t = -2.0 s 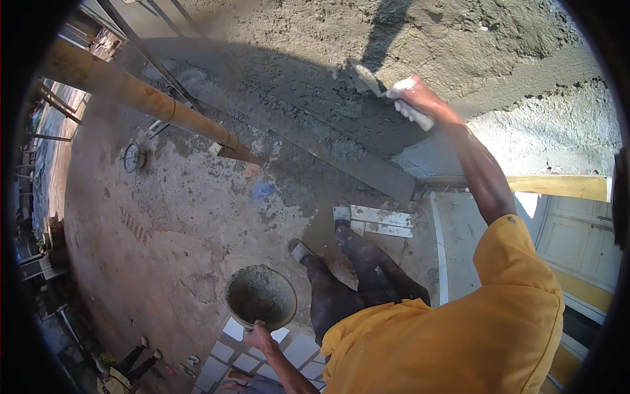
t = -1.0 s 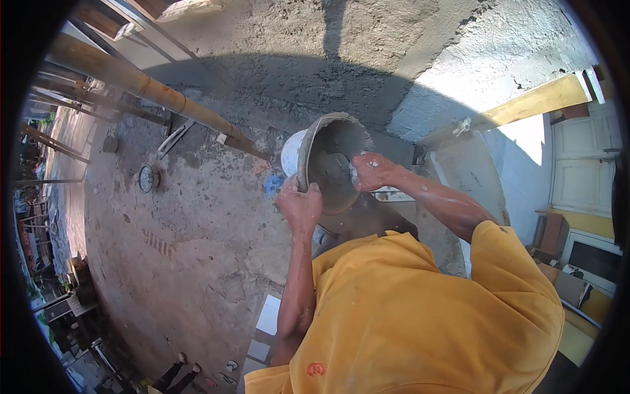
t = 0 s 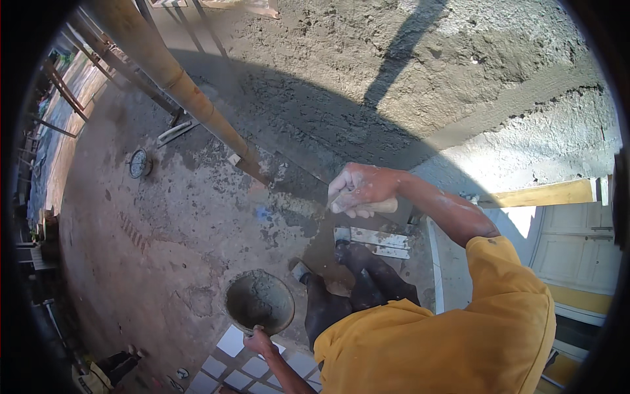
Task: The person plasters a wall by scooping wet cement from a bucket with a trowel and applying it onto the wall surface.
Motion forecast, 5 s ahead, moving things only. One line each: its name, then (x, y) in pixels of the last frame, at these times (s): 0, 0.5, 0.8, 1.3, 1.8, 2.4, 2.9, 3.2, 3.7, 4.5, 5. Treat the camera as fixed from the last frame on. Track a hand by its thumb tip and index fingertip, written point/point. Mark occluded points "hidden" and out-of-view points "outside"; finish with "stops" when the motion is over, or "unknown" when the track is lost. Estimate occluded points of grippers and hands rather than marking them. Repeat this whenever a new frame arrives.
metal trowel with pale handle: (317, 208) (399, 171) (340, 217) (338, 213) (332, 223) (312, 251) (329, 246) (417, 78) (342, 222) (360, 228) (338, 228)
white cement-stained bucket: (260, 302) (285, 275) (323, 226) (315, 234) (300, 246) (305, 236) (266, 268) (255, 298) (311, 232) (340, 226) (314, 220)
left hand: (260, 328)/(255, 324) (278, 297)/(274, 298) (303, 248)/(299, 247) (299, 245)/(295, 233) (289, 262)/(283, 248) (282, 266)/(281, 258) (262, 293)/(256, 289) (255, 319)/(248, 314) (292, 254)/(288, 256) (313, 247)/(314, 232) (293, 250)/(291, 243)
right hand: (334, 203)/(339, 205) (419, 187)/(420, 179) (346, 242)/(346, 236) (342, 241)/(344, 240) (341, 254)/(345, 247) (326, 271)/(332, 263) (358, 245)/(361, 231) (436, 90)/(440, 99) (358, 241)/(359, 235) (361, 239)/(367, 243) (350, 246)/(358, 234)

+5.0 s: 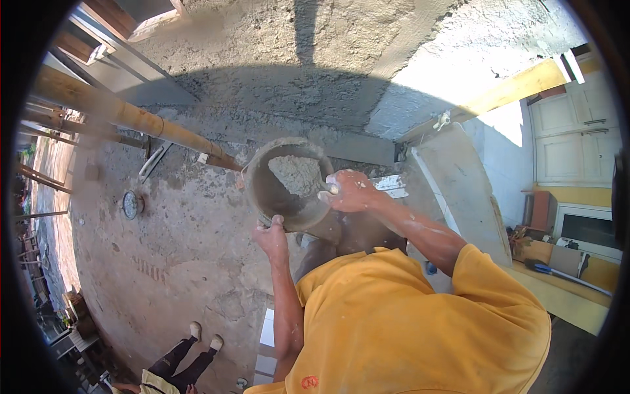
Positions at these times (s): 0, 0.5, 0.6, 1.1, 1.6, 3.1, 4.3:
metal trowel with pale handle: (310, 181) (353, 114) (360, 34) (339, 157) (326, 148) (300, 168) (309, 165)
white cement-stained bucket: (288, 183) (264, 267) (264, 271) (298, 188) (322, 150) (286, 174) (301, 157)
left hand: (279, 217)/(275, 211) (268, 289)/(265, 290) (271, 293)/(267, 294) (291, 216)/(288, 220) (299, 173)/(297, 168) (274, 202)/(267, 191) (288, 196)/(284, 191)
right hand: (326, 194)/(332, 180) (371, 101)/(383, 106) (376, 28)/(390, 34) (365, 154)/(367, 153) (341, 174)/(344, 173) (311, 185)/(316, 183) (329, 177)/(334, 175)

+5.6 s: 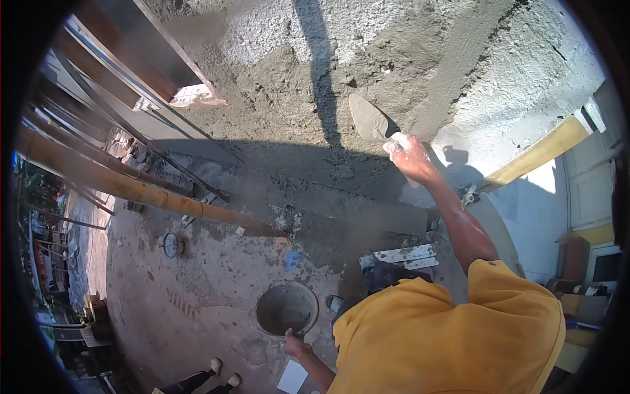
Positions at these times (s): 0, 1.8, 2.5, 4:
metal trowel with pale handle: (376, 126) (334, 202) (295, 273) (284, 275)
white cement-stained bucket: (286, 309) (287, 323) (294, 307) (277, 271)
left hand: (292, 329)/(291, 330) (291, 340)/(288, 341) (293, 324)/(292, 326) (272, 295)/(268, 292)
right hand: (389, 144)/(390, 139) (341, 212)/(350, 204) (321, 286)/(319, 274) (310, 276)/(312, 266)

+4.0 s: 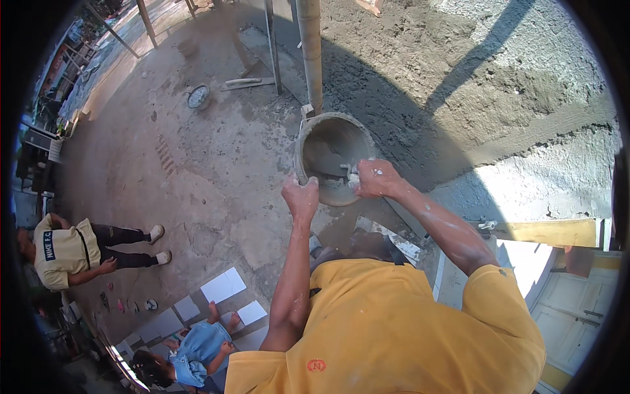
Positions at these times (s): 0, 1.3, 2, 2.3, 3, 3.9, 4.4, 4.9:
metal trowel with pale handle: (338, 165) (351, 147) (350, 170) (362, 144) (372, 187) (405, 142) (405, 97) (402, 171)
white cement-stained bucket: (335, 158) (340, 166) (345, 162) (342, 159) (370, 165) (298, 207) (261, 265) (328, 195)
left hand: (312, 176)/(307, 172) (326, 176)/(320, 165) (328, 174)/(324, 161) (333, 170)/(327, 160) (350, 184)/(347, 170) (288, 226)/(281, 221) (264, 286)/(256, 283) (313, 216)/(306, 218)
right hand: (363, 182)/(368, 175) (367, 169)/(366, 159) (366, 185)/(369, 179) (371, 160)/(373, 154) (375, 192)/(380, 191) (414, 161)/(422, 156) (409, 98)/(407, 106) (419, 181)/(419, 182)

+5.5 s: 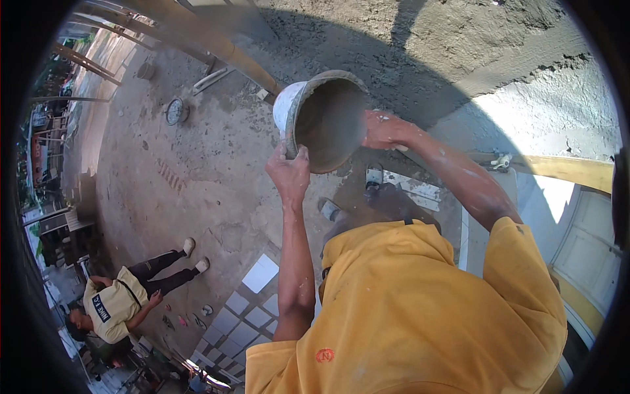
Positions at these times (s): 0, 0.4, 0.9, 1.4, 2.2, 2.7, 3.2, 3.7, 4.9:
metal trowel with pale handle: (348, 118) (324, 177) (416, 96) (319, 95) (229, 110) hidden hidden hidden hidden
white cement-stained bucket: (321, 120) (310, 143) (277, 249) (253, 273) (172, 238) (130, 224) stops
left hand: (301, 148)/(296, 145) (290, 172)/(287, 170) (275, 264)/(273, 266) (266, 284)/(272, 290) (178, 255)/(184, 262) (146, 199)/(151, 203) (128, 166)/(131, 171) (93, 172)/(95, 178) (70, 97)/(71, 90)
right hand: (364, 130)/(365, 125) (345, 188)/(351, 193) (414, 110)/(414, 118) (382, 162)/(387, 162) (227, 115)/(232, 113) (243, 130)/(252, 127) (228, 109)/(235, 104) (232, 79)/(239, 80) (220, 82)/(225, 83)

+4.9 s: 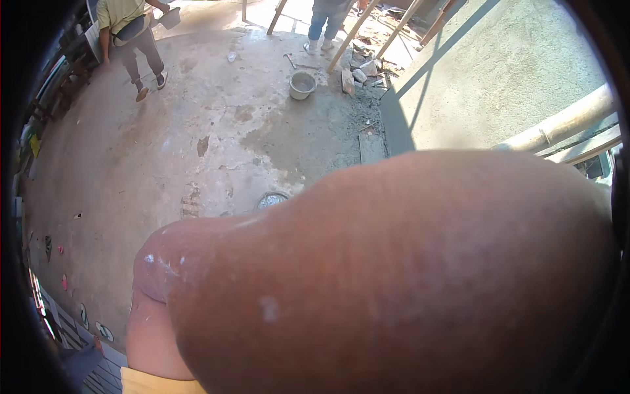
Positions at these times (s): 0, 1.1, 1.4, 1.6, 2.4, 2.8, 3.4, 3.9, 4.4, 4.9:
metal trowel with pale handle: hidden (330, 348) (296, 360) (273, 366) (189, 378) outside outside outside outside (333, 388)
bucket full of wet cement: (274, 202) (274, 202) (274, 202) (274, 203) (236, 247) (240, 275) (286, 356) outside (328, 386) (327, 385)
left hand: (435, 341)/(456, 316) (297, 170)/(296, 171) (261, 215)/(254, 219) (267, 195)/(269, 201) (231, 222)/(235, 226) (220, 263)/(223, 254) (287, 344)/(280, 341) (329, 389)/(321, 390) (326, 386)/(317, 385) (323, 373)/(319, 375)
right hand: (359, 313)/(359, 316) (333, 356)/(335, 354) outside outside (184, 381)/(178, 380) outside outside outside outside (329, 393)/(333, 391)

